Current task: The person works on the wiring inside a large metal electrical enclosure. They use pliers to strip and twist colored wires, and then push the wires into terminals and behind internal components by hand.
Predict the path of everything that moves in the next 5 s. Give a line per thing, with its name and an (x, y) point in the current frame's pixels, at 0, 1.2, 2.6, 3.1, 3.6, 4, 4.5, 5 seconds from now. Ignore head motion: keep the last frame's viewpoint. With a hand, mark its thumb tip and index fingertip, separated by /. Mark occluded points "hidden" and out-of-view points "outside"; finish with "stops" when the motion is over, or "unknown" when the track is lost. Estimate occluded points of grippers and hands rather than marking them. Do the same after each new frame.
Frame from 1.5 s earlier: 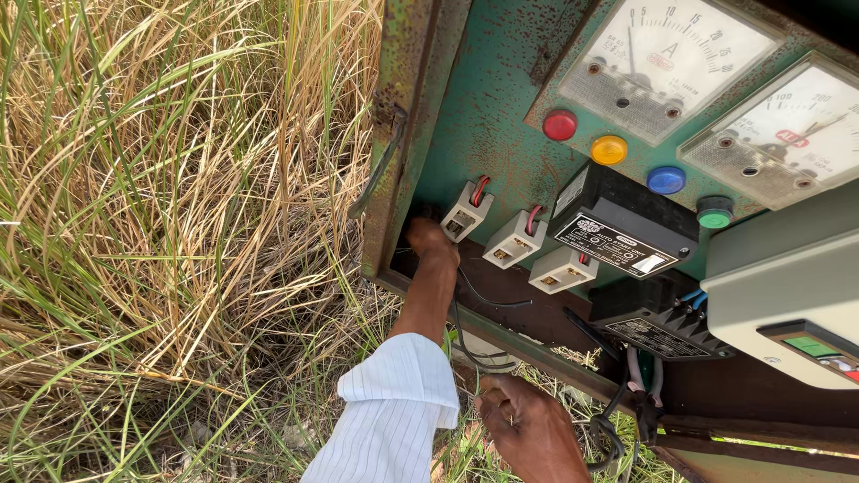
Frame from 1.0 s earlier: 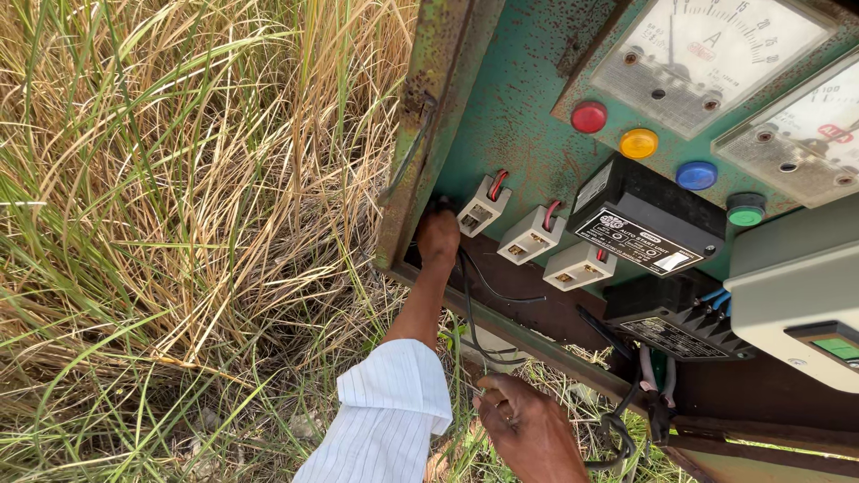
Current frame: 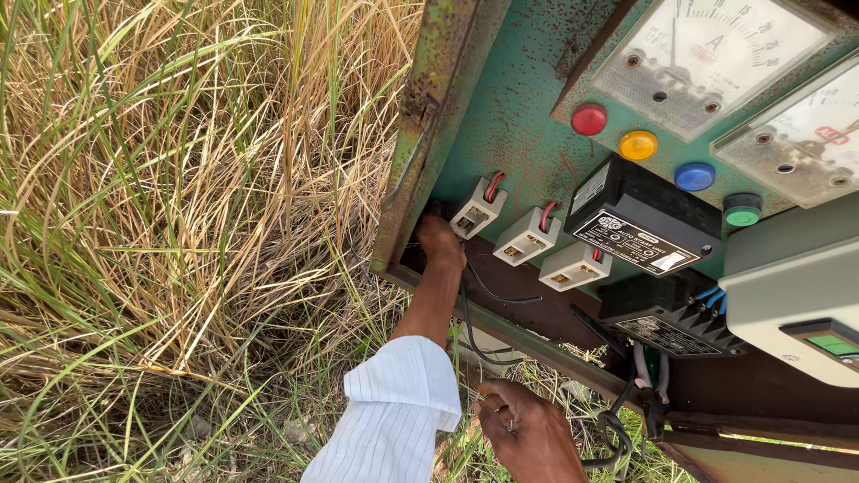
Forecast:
right hand: (488, 414)/(488, 386) (478, 408)/(476, 382) (462, 390)/(462, 369) (463, 393)/(460, 371) (465, 396)/(463, 372) (459, 397)/(459, 373) stops

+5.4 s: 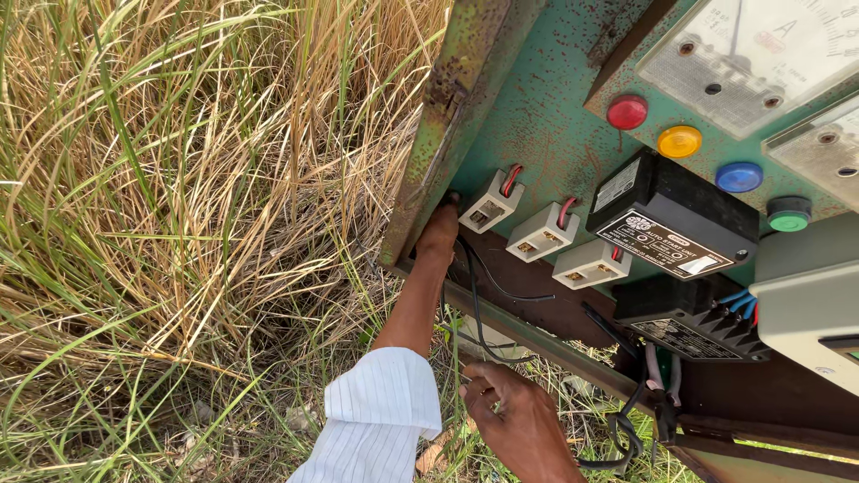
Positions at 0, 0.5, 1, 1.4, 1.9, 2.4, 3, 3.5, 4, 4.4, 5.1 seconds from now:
left hand: (449, 201)/(442, 203) (455, 191)/(450, 197) (448, 188)/(452, 198) (452, 194)/(440, 197) (418, 198)/(422, 198) (548, 316)/(552, 295) (654, 366)/(684, 318) (647, 351)/(698, 302) (650, 351)/(685, 302) (666, 368)/(677, 313) outside
right hand: (471, 391)/(470, 366) (470, 393)/(470, 369) (470, 399)/(471, 372) (484, 405)/(481, 378) (674, 394)/(660, 376) (656, 339)/(628, 326) (629, 327)/(621, 324) (634, 333)/(627, 329) (636, 333)/(629, 327) (635, 335)/(626, 332) outside

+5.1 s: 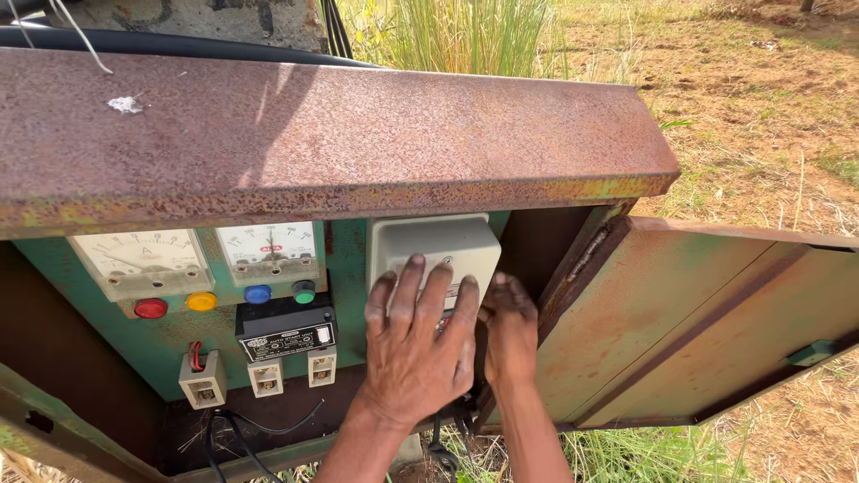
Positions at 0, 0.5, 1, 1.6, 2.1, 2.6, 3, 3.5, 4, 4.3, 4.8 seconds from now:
left hand: (464, 332)/(467, 287) (464, 284)/(454, 238) (461, 285)/(453, 240) (458, 286)/(450, 240) (459, 289)/(451, 243) stops
right hand: (496, 286)/(485, 279) (515, 220)/(519, 200) (516, 210)/(511, 206) (522, 212)/(509, 225) (520, 215)/(511, 222) (506, 215)/(515, 208) (503, 209)/(513, 203) (511, 205)/(522, 203) (510, 210)/(516, 203) (510, 209)/(518, 206) (511, 219)/(521, 206)

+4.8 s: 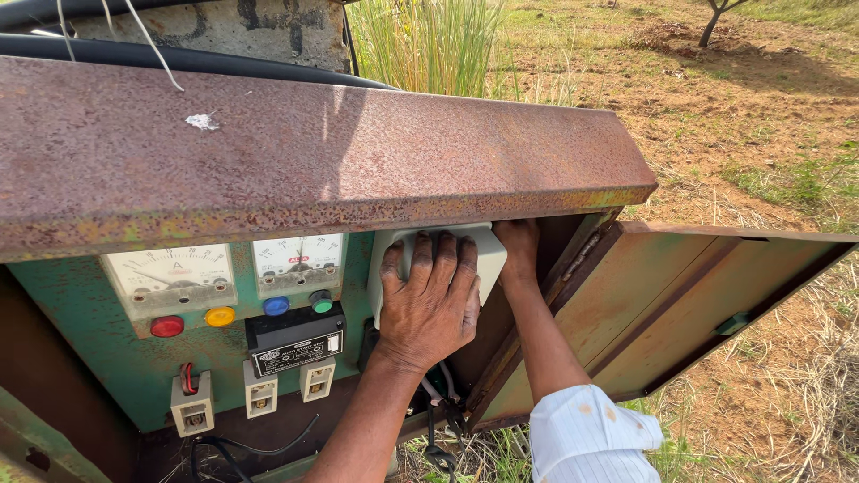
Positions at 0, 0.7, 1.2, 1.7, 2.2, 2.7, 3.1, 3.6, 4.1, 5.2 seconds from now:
right hand: (499, 213)/(505, 201) (497, 220)/(499, 212) (497, 219)/(504, 205) (497, 217)/(494, 211) (499, 210)/(496, 200) (498, 215)/(494, 210) (507, 210)/(488, 204) (502, 204)/(487, 202) (509, 204)/(498, 200) (505, 197)/(503, 195)

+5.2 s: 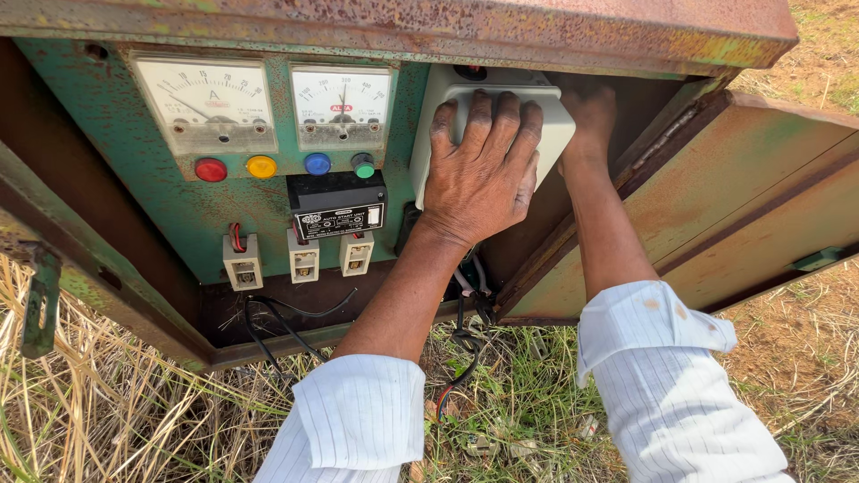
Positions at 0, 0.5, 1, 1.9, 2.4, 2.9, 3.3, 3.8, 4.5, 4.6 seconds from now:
left hand: (527, 158)/(528, 104) (528, 163)/(528, 107) (526, 165)/(524, 111) (526, 170)/(526, 118) (544, 188)/(559, 116) (531, 193)/(567, 111) (530, 192)/(563, 117) (530, 190)/(557, 121) (531, 190)/(561, 116) (534, 188)/(563, 114)

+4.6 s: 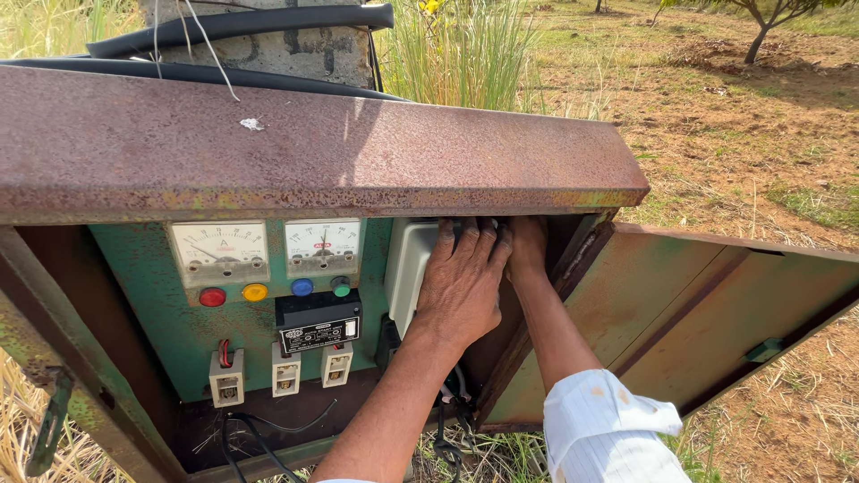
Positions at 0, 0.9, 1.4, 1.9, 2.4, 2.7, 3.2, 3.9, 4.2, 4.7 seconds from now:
grey-handled pliers and green screwdriver bunch: (456, 397) (456, 397) (456, 397) (456, 397) (458, 393) (458, 390) (453, 388) (459, 398) (445, 467) outside
left hand: (486, 286)/(501, 227) (482, 290)/(498, 228) (485, 290)/(503, 233) (439, 420)/(447, 397) (449, 458)/(453, 430) (461, 452)/(462, 440) (457, 440)/(459, 432) (456, 426)/(459, 420) (438, 434)/(453, 438) (395, 454)/(415, 457)
right hand: (512, 202)/(507, 200) (511, 209)/(519, 198) (515, 202)/(502, 205) (472, 411)/(477, 395) (468, 423)/(480, 405) (466, 425)/(480, 405) (466, 407)/(466, 385) (487, 407)/(485, 396) outside/(477, 477) outside

